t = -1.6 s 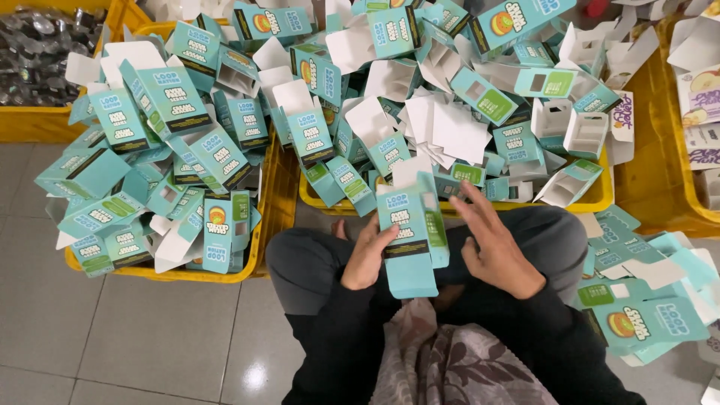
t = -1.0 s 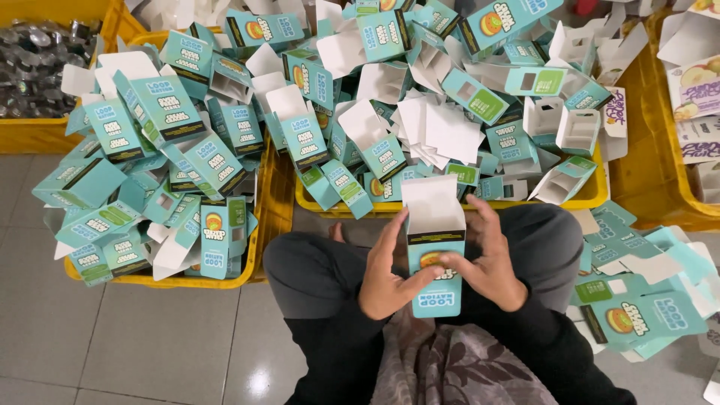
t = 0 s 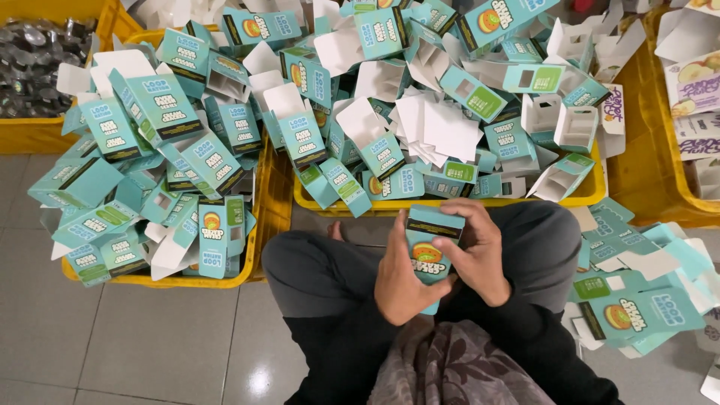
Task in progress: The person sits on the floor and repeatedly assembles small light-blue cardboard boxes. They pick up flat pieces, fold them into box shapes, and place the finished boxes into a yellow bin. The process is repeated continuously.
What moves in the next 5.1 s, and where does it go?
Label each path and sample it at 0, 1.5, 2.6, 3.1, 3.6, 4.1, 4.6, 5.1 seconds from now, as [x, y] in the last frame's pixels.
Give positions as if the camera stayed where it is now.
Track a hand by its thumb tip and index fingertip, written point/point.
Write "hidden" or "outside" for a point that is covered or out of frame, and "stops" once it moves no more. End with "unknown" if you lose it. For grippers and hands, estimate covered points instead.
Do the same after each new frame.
light-blue cardboard box: [431, 247] [429, 270] [424, 275] [425, 275] [426, 274] [412, 245] [408, 217] [412, 216]
white cardboard insert: hidden hidden hidden hidden hidden [464, 117] [427, 225] [414, 214]
left hand: [457, 278]/[402, 210] [446, 296]/[405, 229] [420, 273]/[416, 250] [418, 267]/[421, 251] [417, 263]/[441, 268] [387, 218]/[424, 233] [380, 195]/[419, 202] [386, 194]/[422, 202]
right hand: [435, 235]/[440, 209] [434, 228]/[422, 211] [426, 147]/[461, 127] [445, 144]/[449, 140] [448, 143]/[452, 138] [456, 141]/[484, 103] [446, 218]/[421, 228] [422, 225]/[415, 229]

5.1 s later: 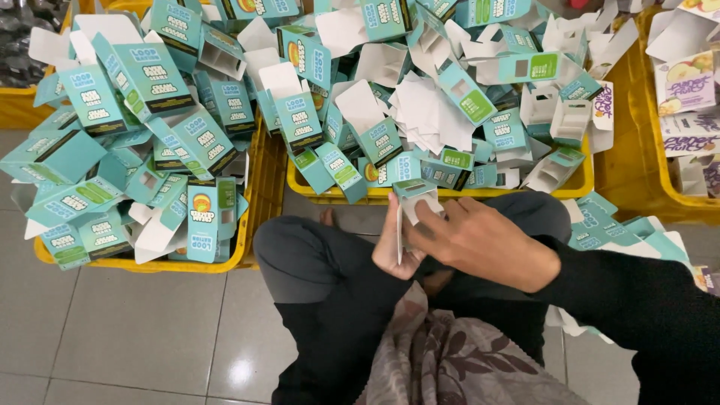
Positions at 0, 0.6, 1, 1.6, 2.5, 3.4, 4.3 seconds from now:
light-blue cardboard box: [416, 211] [415, 212] [414, 213] [431, 227] [259, 6] [274, 56] [274, 56]
left hand: [390, 187]/[425, 197] [390, 185]/[424, 198] [387, 186]/[429, 203] [406, 257]/[416, 244] [261, 21]/outside [299, 106]/[272, 85] [421, 252]/[419, 248]
right hand: [432, 221]/[424, 225] [431, 220]/[425, 225] [426, 228]/[422, 237] [437, 256]/[433, 235] [508, 276]/[509, 252] [506, 262]/[505, 242] [462, 187]/[459, 182]

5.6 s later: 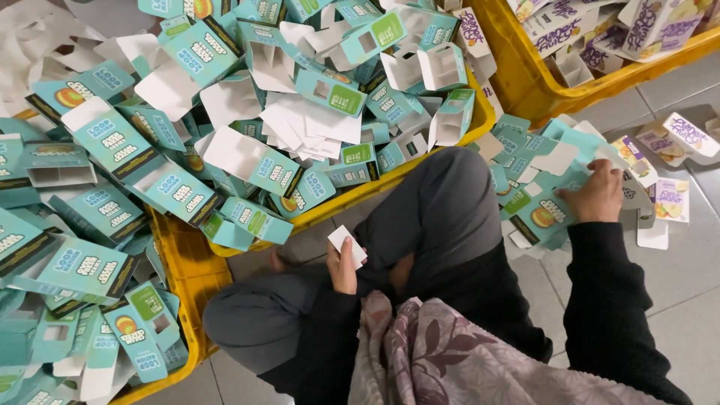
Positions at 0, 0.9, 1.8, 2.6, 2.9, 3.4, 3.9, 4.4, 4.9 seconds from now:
light-blue cardboard box: [556, 207] [391, 238] [338, 238] [320, 246] [287, 248] [326, 272] [346, 279] [222, 263] [250, 238]
white cardboard insert: [347, 245] [337, 271] [356, 266] [343, 255] [351, 222] [437, 160] [432, 169] [434, 164] [405, 122]
left hand: [346, 241]/[348, 238] [330, 268]/[334, 253] [339, 268]/[349, 274] [343, 270]/[347, 272] [309, 267]/[301, 250] [320, 269]/[306, 243] [344, 266]/[327, 248] [265, 254]/[247, 252] [246, 242]/[252, 243]
right hand: [561, 197]/[592, 169] [411, 201]/[410, 195] [368, 252]/[362, 252] [355, 279]/[348, 230] [366, 241]/[362, 193] [445, 175]/[438, 139] [443, 186]/[434, 153] [442, 182]/[442, 146] [405, 147]/[414, 106]

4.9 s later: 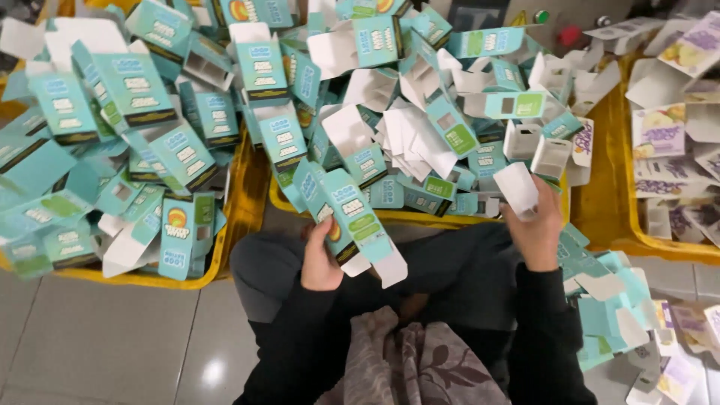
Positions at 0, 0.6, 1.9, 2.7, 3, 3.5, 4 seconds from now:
light-blue cardboard box: [347, 216] [378, 219] [399, 262] [399, 273] [399, 264] stops
white cardboard insert: [516, 188] [595, 275] [579, 278] stops
left hand: [332, 216]/[334, 219] [354, 201]/[378, 200] [404, 272]/[372, 225] [400, 271]/[386, 236] [408, 262]/[373, 214] [423, 291]/[382, 221] [424, 296]/[385, 226]
right hand: [501, 208]/[532, 178] [574, 283]/[611, 278] [407, 260]/[422, 215] [405, 253]/[411, 240] [407, 238]/[417, 213] [420, 234]/[419, 229] [421, 239]/[415, 232]

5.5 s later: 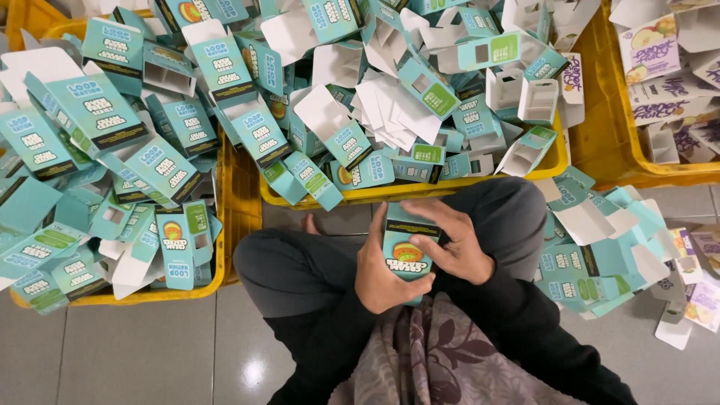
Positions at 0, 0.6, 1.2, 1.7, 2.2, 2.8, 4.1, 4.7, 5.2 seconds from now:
light-blue cardboard box: [409, 244] [401, 256] [396, 245] [408, 239] [410, 234] [400, 228] [548, 96] [460, 0] [460, 0]
white cardboard insert: [583, 219] [583, 219] [589, 220] [546, 206] hidden hidden hidden hidden hidden
left hand: [433, 276]/[384, 202] [395, 239]/[400, 224] [386, 230]/[410, 238] [387, 230]/[413, 231] [389, 228]/[403, 237] [377, 216]/[395, 225] [389, 238]/[394, 236] stops
right hand: [412, 236]/[412, 207] [446, 205]/[455, 185] [574, 240]/[615, 219] [555, 235]/[575, 214] [423, 248]/[404, 244] [414, 236]/[397, 235] [551, 117]/[561, 98] [496, 79]/[514, 42] [601, 225]/[642, 208]

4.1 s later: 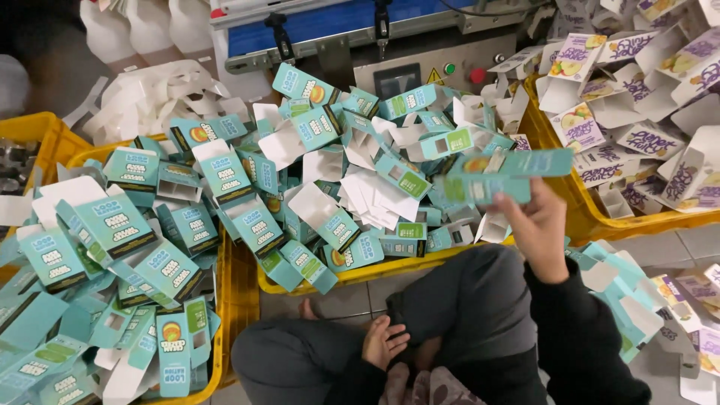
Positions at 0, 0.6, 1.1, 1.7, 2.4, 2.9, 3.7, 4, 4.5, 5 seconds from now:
light-blue cardboard box: [495, 180] [412, 115] stops
light-blue cardboard box: [570, 336] [570, 336] [570, 336] [570, 336] [570, 336] [591, 361] [408, 282] [413, 296] [402, 279] [376, 283]
left hand: [383, 320]/[388, 317] [390, 318]/[391, 316] [387, 317]/[388, 315] [387, 321]/[390, 317] [387, 321]/[390, 317] [389, 321]/[392, 316] [420, 300]/[419, 256] [413, 304]/[419, 275] [415, 295]/[366, 249] [377, 275]/[347, 246]
right hand: [495, 199]/[500, 184] [448, 173]/[456, 145] [576, 283]/[605, 263] [574, 302]/[615, 282] [556, 330]/[578, 290] [616, 313]/[621, 318] [439, 289]/[439, 278] [437, 287]/[429, 248] [423, 282]/[426, 236] [419, 286]/[404, 270]

